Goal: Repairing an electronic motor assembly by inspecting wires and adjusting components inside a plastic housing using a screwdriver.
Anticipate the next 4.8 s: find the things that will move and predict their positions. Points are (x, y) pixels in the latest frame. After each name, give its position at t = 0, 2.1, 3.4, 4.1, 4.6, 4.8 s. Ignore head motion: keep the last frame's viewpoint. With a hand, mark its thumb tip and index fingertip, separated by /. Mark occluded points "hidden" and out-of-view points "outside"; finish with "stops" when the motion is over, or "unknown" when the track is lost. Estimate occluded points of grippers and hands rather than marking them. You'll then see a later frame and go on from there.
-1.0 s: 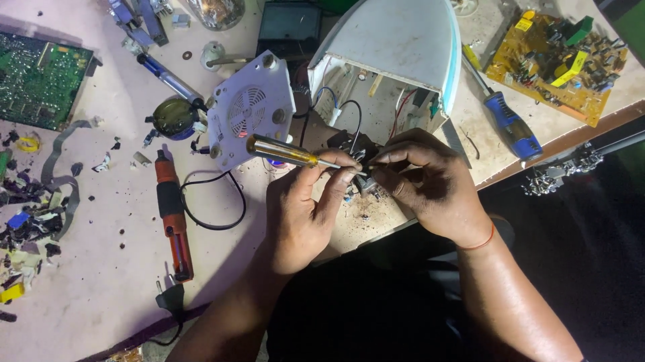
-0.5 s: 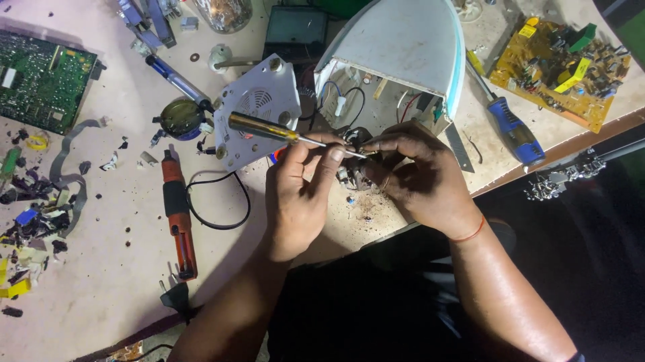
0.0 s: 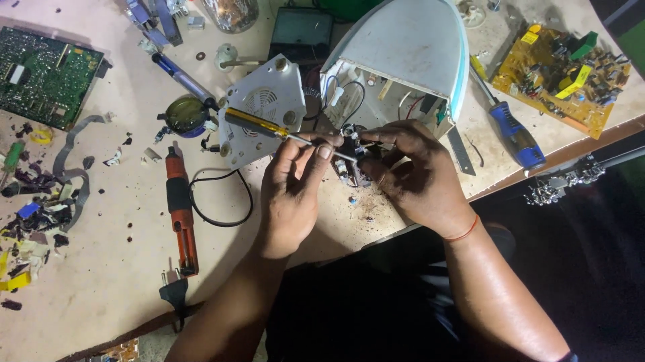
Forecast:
yellow-handled screwdriver: (282, 133) hidden (242, 358) (356, 349) (273, 357) outside
black two-pin plug with cord: (174, 292) (174, 292) (287, 306) (434, 256) (358, 274) (341, 277)
right hand: (363, 164)/(363, 130) (259, 336)/(237, 285) (303, 347)/(278, 316) (443, 268)/(422, 259) (365, 292)/(367, 282) (347, 295)/(354, 289)

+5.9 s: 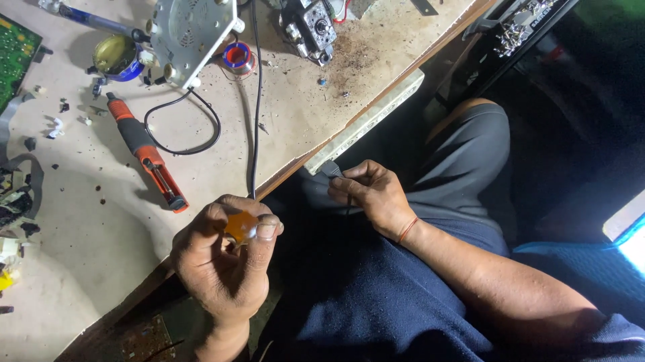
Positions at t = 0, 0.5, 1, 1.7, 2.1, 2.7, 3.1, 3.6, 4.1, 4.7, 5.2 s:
yellow-handled screwdriver: (238, 229) (235, 224) (236, 215) (372, 24) outside outside (367, 9) (375, 23) outside outside outside
small metal motor assembly with wires: (308, 30) (308, 30) (308, 30) (308, 30) (308, 30) (315, 20) (320, 19) (322, 18) stops
left hand: (268, 221)/(256, 238) (262, 219)/(253, 235) (265, 209)/(256, 207) (288, 102)/(291, 86) (313, 27)/outside (315, 47)/outside (316, 35)/outside (321, 9)/outside (317, 11)/outside (314, 21)/outside (316, 17)/outside
right hand: (336, 180)/(349, 179) (332, 176)/(345, 176) (326, 186)/(347, 183) (355, 40)/(340, 70) outside (318, 16)/outside (332, 39)/(369, 29) (354, 37)/(352, 32) (346, 5)/outside outside outside

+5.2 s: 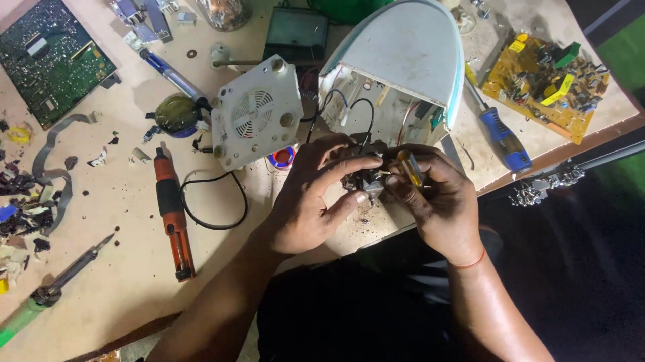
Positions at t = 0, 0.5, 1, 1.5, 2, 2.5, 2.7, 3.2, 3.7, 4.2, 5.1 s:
yellow-handled screwdriver: (412, 173) (406, 170) (405, 170) (405, 170) (403, 172) (475, 170) (459, 183) (437, 200) (430, 197) (457, 200) (440, 179)
small metal motor assembly with wires: (367, 171) (363, 175) (366, 178) (366, 177) (366, 179) (363, 177) (363, 177) (364, 179) (361, 175) (363, 165) (373, 147)
left hand: (360, 194)/(376, 164) (368, 190)/(377, 150) (367, 164)/(381, 160) (371, 167)/(377, 157) (369, 172)/(379, 159) (363, 161)/(371, 156) (358, 159)/(368, 150) (355, 183)/(380, 160) (381, 208)/(377, 152) (362, 192)/(377, 137) (368, 178)/(371, 120)
right hand: (392, 181)/(393, 169) (388, 179)/(391, 164) (387, 179)/(393, 164) (388, 178)/(392, 165) (386, 180)/(388, 168) (471, 165)/(435, 166) (448, 176)/(432, 187) (398, 189)/(414, 180) (392, 183)/(402, 175) (429, 182)/(432, 176) (404, 168)/(405, 163)

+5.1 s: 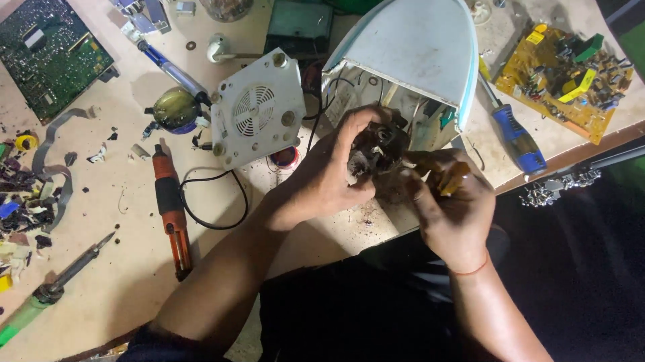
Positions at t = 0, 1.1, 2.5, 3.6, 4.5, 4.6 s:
yellow-handled screwdriver: (448, 183) (420, 166) (473, 191) (386, 170) (360, 179) (360, 179)
left hand: (372, 178)/(376, 117) (376, 171)/(385, 139) (376, 168)/(382, 138) (371, 184)/(370, 139) (364, 167)/(361, 164) (363, 168)/(361, 164)
right hand: (410, 171)/(412, 165) (397, 160)/(406, 163) (425, 178)/(437, 164) (399, 179)/(395, 172) (379, 181)/(392, 134) (376, 180)/(390, 138)

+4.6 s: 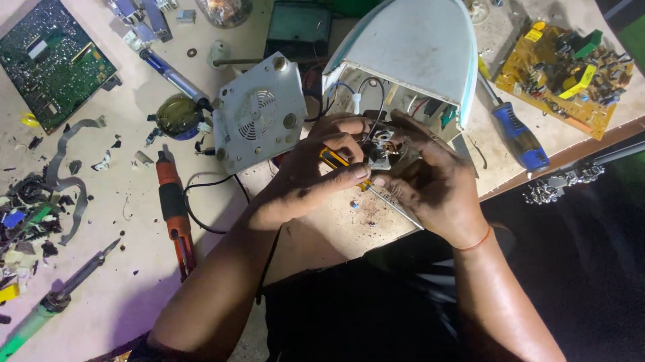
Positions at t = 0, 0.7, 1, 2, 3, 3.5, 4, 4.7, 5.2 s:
yellow-handled screwdriver: (361, 181) (308, 121) (314, 118) (354, 156) (357, 159) (356, 165) (353, 165) (356, 178) (348, 165)
left hand: (364, 170)/(361, 166) (286, 109)/(307, 114) (320, 123)/(318, 120) (380, 160)/(375, 148) (378, 165)/(374, 152) (372, 168)/(371, 157) (373, 168)/(373, 154) (369, 172)/(380, 157) (370, 167)/(371, 152)
right hand: (377, 182)/(390, 140) (376, 178)/(390, 140) (374, 181)/(389, 139) (383, 178)/(400, 143) (395, 156)/(398, 162) (389, 160)/(394, 141) (384, 160)/(393, 130) (398, 173)/(392, 157) (392, 168)/(388, 155)

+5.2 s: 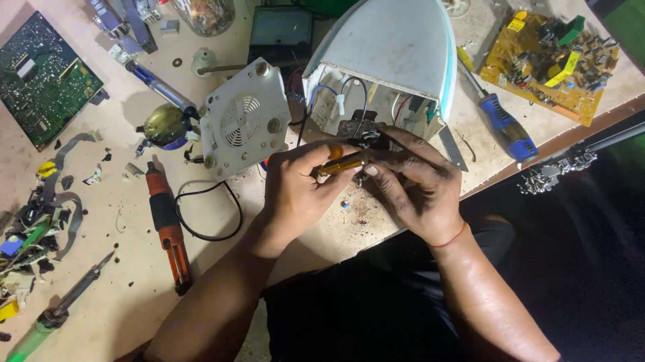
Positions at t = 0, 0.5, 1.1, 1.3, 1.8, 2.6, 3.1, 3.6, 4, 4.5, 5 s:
yellow-handled screwdriver: (333, 167) (290, 130) (282, 123) (280, 123) (286, 126) (284, 124) (290, 124) (295, 128) (289, 123) stops
left hand: (355, 169)/(355, 153) (302, 141)/(319, 137) (293, 125)/(308, 117) (292, 125)/(301, 116) (307, 133)/(314, 124) (310, 132)/(309, 119) (327, 144)/(316, 126) (332, 147)/(322, 135) (325, 142)/(316, 129) stops
right hand: (374, 169)/(370, 155) (363, 169)/(362, 156) (366, 167)/(362, 157) (365, 167)/(359, 158) (363, 166)/(359, 155) (361, 165)/(358, 154) (359, 168)/(360, 155) (362, 169)/(364, 157) (363, 171)/(361, 159) stops

